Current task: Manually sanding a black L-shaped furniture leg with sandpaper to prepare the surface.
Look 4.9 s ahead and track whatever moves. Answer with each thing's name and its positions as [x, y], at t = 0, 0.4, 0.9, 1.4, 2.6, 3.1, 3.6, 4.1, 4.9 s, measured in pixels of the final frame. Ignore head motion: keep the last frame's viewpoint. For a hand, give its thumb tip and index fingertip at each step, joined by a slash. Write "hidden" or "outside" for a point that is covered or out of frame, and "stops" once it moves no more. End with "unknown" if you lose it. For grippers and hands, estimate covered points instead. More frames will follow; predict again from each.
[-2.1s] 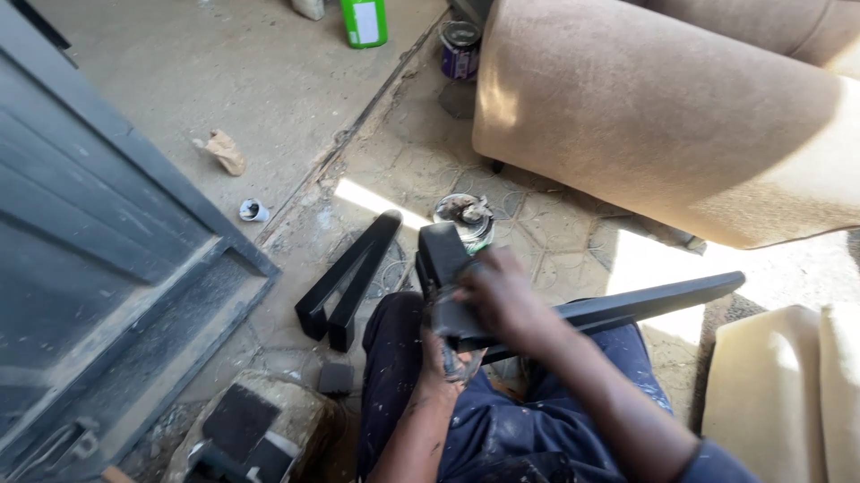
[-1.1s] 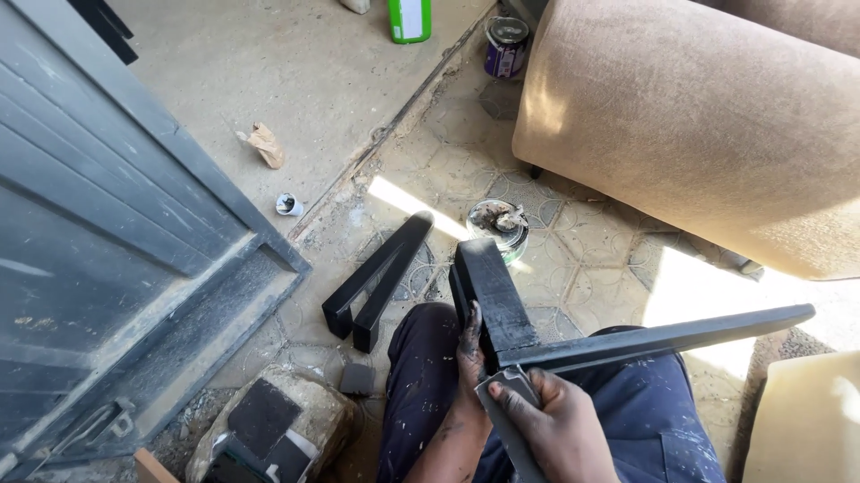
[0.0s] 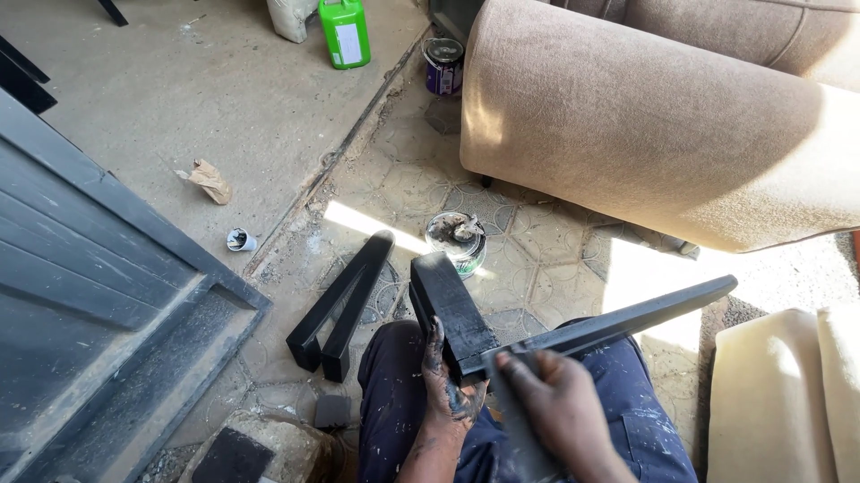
black L-shaped furniture leg: [524, 352] [510, 357] [510, 362] [517, 360] [527, 351] [512, 360] [510, 361] [504, 355] [524, 356]
gray sandpaper sheet: [517, 416] [548, 407] [546, 413] [561, 410] [485, 437] [660, 319] [575, 339] [596, 315] [485, 452]
right hand: [504, 362]/[506, 382] [535, 346]/[537, 373] [536, 354]/[533, 377] [553, 345]/[550, 369] [473, 372]/[483, 411] [658, 310]/[656, 299] [549, 364]/[539, 332] [606, 336]/[598, 304] [469, 383]/[473, 408]

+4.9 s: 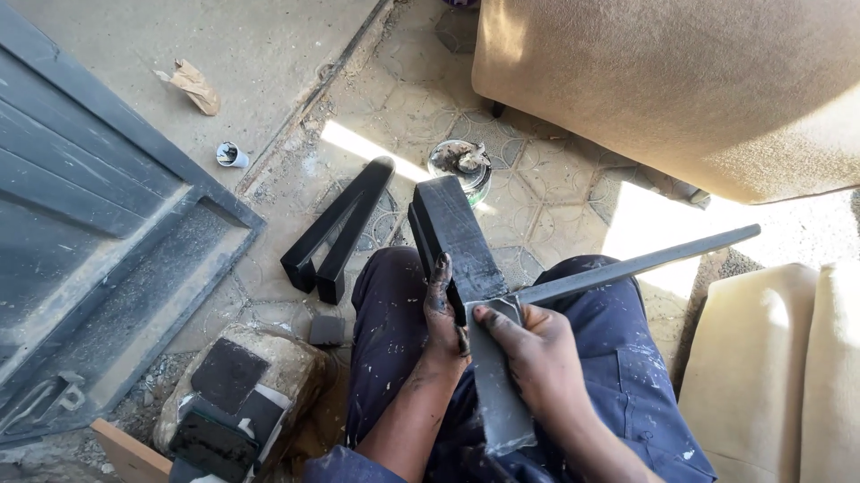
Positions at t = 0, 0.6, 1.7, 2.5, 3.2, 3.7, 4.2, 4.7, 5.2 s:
black L-shaped furniture leg: [535, 294] [532, 291] [507, 299] [508, 297] [515, 290] [510, 295] [520, 287] stops
gray sandpaper sheet: [497, 382] [498, 389] [575, 283] [581, 281] [553, 297] [591, 278] [534, 293] [607, 271] [559, 296]
left hand: [442, 269]/[460, 251] [466, 284]/[457, 257] [440, 263]/[454, 246] [436, 262]/[449, 246] [441, 263]/[458, 248] [434, 249]/[436, 243] [451, 245]/[453, 245] [436, 246]/[439, 241] [439, 257]/[458, 240]
right hand: [484, 315]/[487, 340] [488, 312]/[501, 342] [539, 320]/[523, 309] [555, 311]/[536, 306] [515, 339]/[498, 314] [559, 311]/[545, 297] [493, 341]/[479, 329] [587, 289]/[575, 279] [515, 326]/[501, 295]

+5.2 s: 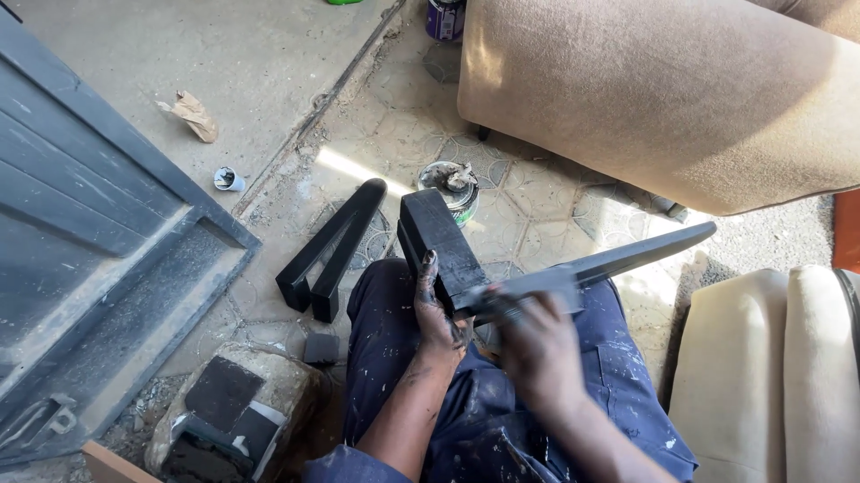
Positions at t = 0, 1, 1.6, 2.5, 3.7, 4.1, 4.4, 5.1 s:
black L-shaped furniture leg: [504, 290] [501, 284] [500, 285] [504, 288] [504, 297] [545, 287] [539, 290] [485, 305]
gray sandpaper sheet: [537, 290] [524, 282] [547, 282] [601, 264] [555, 276] [469, 218] [489, 271] [471, 251]
left hand: [428, 262]/[446, 246] [428, 246]/[434, 247] [428, 240]/[433, 238] [428, 242]/[430, 241] [431, 237]/[447, 248] [412, 256]/[445, 250] [425, 258]/[448, 248] [428, 253]/[440, 247]
right hand: [498, 321]/[483, 291] [496, 322]/[483, 311] [506, 312]/[494, 294] [586, 279]/[570, 272] [533, 310]/[520, 280] [407, 237]/[412, 198] [434, 315]/[434, 265] [444, 227]/[456, 196]

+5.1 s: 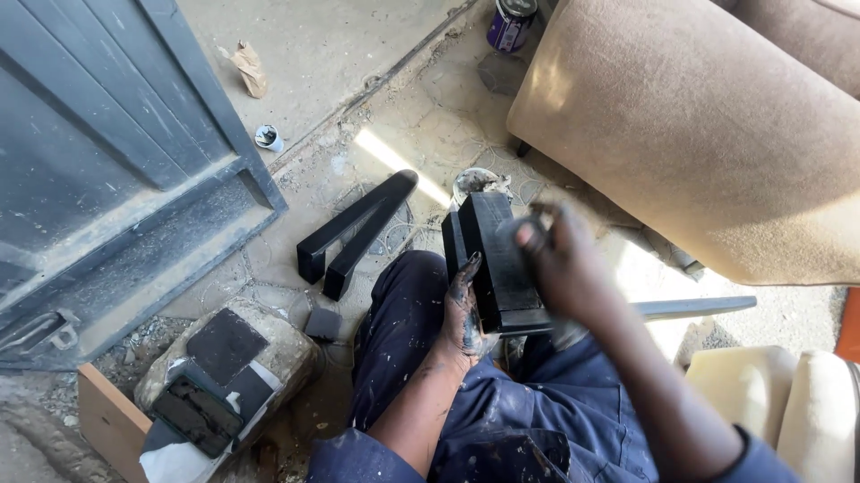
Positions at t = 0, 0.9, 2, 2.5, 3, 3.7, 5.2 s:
black L-shaped furniture leg: [531, 319] [528, 321] [553, 298] [596, 308] [577, 311] [555, 317] [598, 308]
gray sandpaper sheet: [535, 262] [504, 222] [604, 337] [636, 366] [633, 361] [629, 316] [727, 344]
left hand: [486, 254]/[496, 250] [487, 274]/[493, 256] [529, 291]/[529, 277] [575, 296]/[545, 286] [602, 297]/[584, 305] [629, 260]/[570, 292] [615, 298]/[602, 293]
right hand: [516, 232]/[531, 204] [502, 191]/[521, 172] [586, 305]/[596, 304] [641, 351]/[652, 353] [657, 334]/[659, 344] [638, 349]/[625, 305] [734, 346]/[724, 337]

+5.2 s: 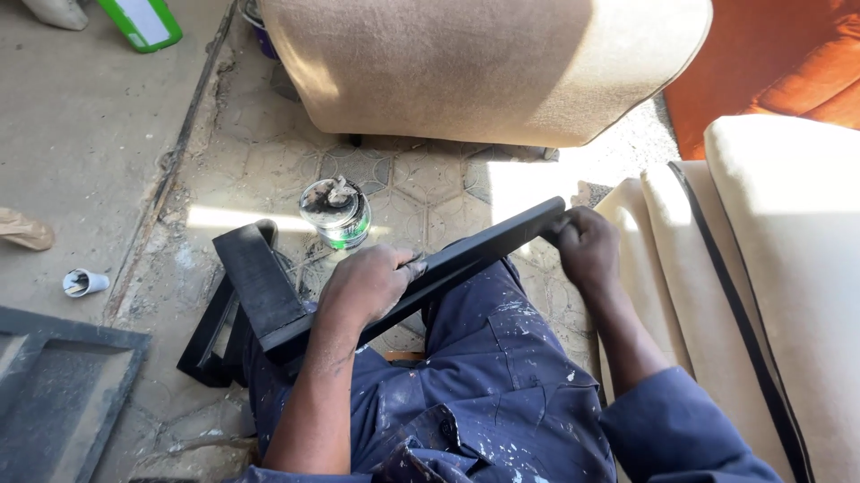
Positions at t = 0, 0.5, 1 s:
gray sandpaper sheet: [555, 231] [439, 351] [474, 291]
left hand: [418, 270]/[419, 266] [407, 253]/[412, 253] [420, 293]/[415, 255]
right hand: [561, 229]/[550, 227] [455, 336]/[446, 335] [491, 281]/[484, 284]

